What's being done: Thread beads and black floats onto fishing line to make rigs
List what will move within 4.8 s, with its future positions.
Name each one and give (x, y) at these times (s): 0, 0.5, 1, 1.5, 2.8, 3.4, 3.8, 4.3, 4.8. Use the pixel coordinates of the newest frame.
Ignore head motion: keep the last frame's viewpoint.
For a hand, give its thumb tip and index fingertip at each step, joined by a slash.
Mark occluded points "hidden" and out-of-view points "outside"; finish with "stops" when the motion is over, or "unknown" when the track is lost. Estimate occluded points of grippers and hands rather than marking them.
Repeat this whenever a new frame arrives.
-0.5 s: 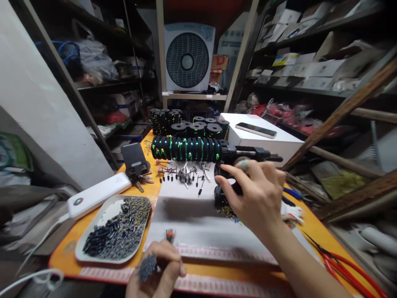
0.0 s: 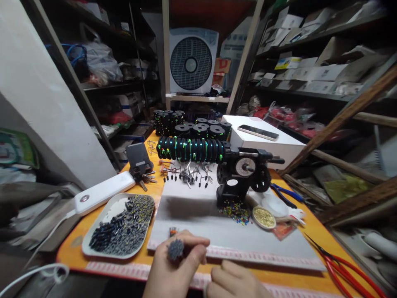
gray stopper bead bundle: (176, 249) (141, 275) (158, 252) (174, 251) (151, 267) (152, 269) (167, 247) (186, 239) (193, 244)
pale green stopper bead bundle: (225, 192) (201, 224) (211, 209) (213, 213) (212, 217) (212, 224) (214, 215) stops
orange stopper bead bundle: (173, 233) (173, 233) (183, 232) (192, 233) (167, 249) (162, 248) (181, 238) (187, 221) (187, 221)
left hand: (233, 241)/(231, 239) (195, 248)/(193, 242) (207, 230)/(204, 242) (223, 232)/(214, 226) (205, 236)/(203, 253) (200, 233)/(200, 250) (200, 235)/(205, 224) (221, 235)/(229, 251) (220, 237)/(222, 241)

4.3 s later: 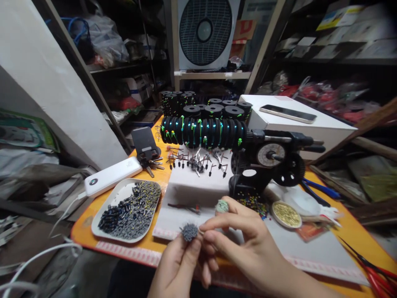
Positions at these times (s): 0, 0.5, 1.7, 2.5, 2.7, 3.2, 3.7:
gray stopper bead bundle: (190, 232) (198, 236) (183, 231) (116, 190) (121, 188) (141, 222) (179, 238)
pale green stopper bead bundle: (221, 207) (221, 208) (219, 223) (222, 223) (221, 221) (222, 213) (218, 220)
left hand: (229, 233)/(238, 248) (228, 232)/(231, 234) (222, 229)/(216, 238) (156, 185)/(162, 184) (164, 187)/(166, 180) (189, 212)/(185, 221) (227, 238)/(225, 250)
right hand: (233, 226)/(225, 234) (236, 229)/(232, 238) (235, 239)/(225, 245) (217, 244)/(222, 236) (232, 236)/(227, 240) (236, 231)/(232, 243) (241, 247)/(249, 256)

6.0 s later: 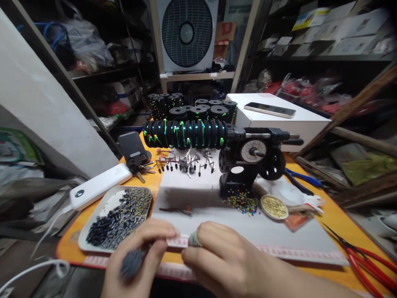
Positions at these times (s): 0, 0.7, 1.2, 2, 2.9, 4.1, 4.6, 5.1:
gray stopper bead bundle: (131, 264) (170, 230) (186, 240) (161, 245) (124, 237) (166, 260) (153, 263) (150, 267)
pale green stopper bead bundle: (194, 240) (210, 205) (207, 210) (206, 221) (217, 202) (209, 212) (210, 215) (206, 225)
orange stopper bead bundle: (182, 211) (182, 211) (182, 211) (182, 211) (182, 211) (189, 238) (165, 237) (164, 242)
left hand: (193, 228)/(201, 238) (201, 224)/(211, 221) (225, 230)/(229, 240) (196, 235)/(199, 250) (170, 213)/(180, 213) (218, 232)/(218, 246) (208, 233)/(208, 247) (205, 238)/(204, 257)
right hand: (217, 256)/(212, 261) (222, 225)/(216, 234) (222, 231)/(219, 239) (222, 238)/(214, 245) (238, 220)/(240, 231) (222, 230)/(216, 236) (224, 232)/(220, 239) (223, 236)/(217, 240)

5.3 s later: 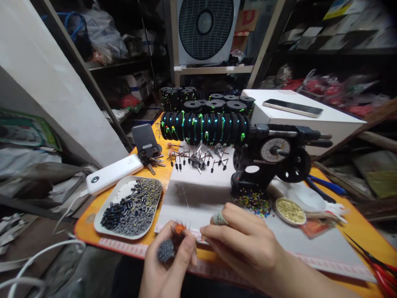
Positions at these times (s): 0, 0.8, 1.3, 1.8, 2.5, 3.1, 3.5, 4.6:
gray stopper bead bundle: (166, 251) (147, 244) (180, 232) (199, 236) (190, 227) (186, 252) (189, 248) (196, 236)
pale green stopper bead bundle: (219, 219) (226, 199) (226, 203) (220, 206) (222, 206) (216, 218) (219, 214) (222, 208)
orange stopper bead bundle: (180, 229) (159, 220) (172, 218) stops
left hand: (220, 229)/(217, 246) (193, 217)/(193, 222) (217, 224)/(229, 230) (239, 233)/(245, 252) (224, 225)/(225, 236) (216, 244)/(219, 240) (216, 240)/(217, 234) (231, 235)/(232, 229)
right hand: (236, 231)/(228, 234) (247, 220)/(248, 232) (237, 224)/(231, 233) (234, 229)/(232, 238) (239, 228)/(236, 240) (236, 237)/(228, 244) (233, 233)/(225, 239) (236, 229)/(228, 234)

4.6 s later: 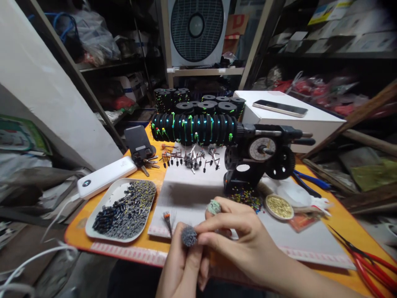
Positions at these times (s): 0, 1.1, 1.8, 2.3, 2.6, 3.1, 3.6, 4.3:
gray stopper bead bundle: (189, 237) (179, 245) hidden hidden (147, 289) outside (104, 191) (108, 216)
pale green stopper bead bundle: (213, 208) (208, 216) (210, 212) (221, 197) (198, 240) (211, 216) (214, 223) (213, 209)
left hand: (223, 233)/(225, 228) (209, 236)/(205, 249) unknown
right hand: (226, 228)/(219, 233) (225, 233)/(219, 241) (229, 241)/(227, 245) (243, 216)/(230, 220) (218, 264)/(211, 270) (233, 229)/(221, 232) (229, 237)/(219, 242) (230, 229)/(225, 239)

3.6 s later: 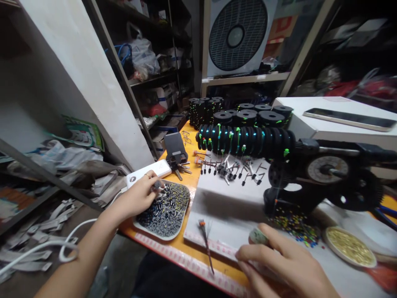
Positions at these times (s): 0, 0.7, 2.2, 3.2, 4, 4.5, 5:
gray stopper bead bundle: (156, 185) (166, 207) (208, 242) (203, 247) (204, 251) hidden hidden
pale green stopper bead bundle: (257, 238) (257, 222) (273, 236) (260, 243) (270, 236) (291, 204) (251, 243)
small black float: hidden hidden (236, 250) (237, 254) (249, 248) (251, 210) hidden
left hand: (183, 187)/(192, 188) (214, 207)/(215, 201) (271, 258)/(258, 247) (268, 258)/(259, 260) (259, 246)/(256, 265) unknown
right hand: (277, 258)/(264, 259) (278, 249)/(273, 259) (288, 261)/(280, 265) (280, 275)/(263, 249) (292, 269)/(274, 252) (304, 227)/(281, 213) (280, 271)/(269, 280)

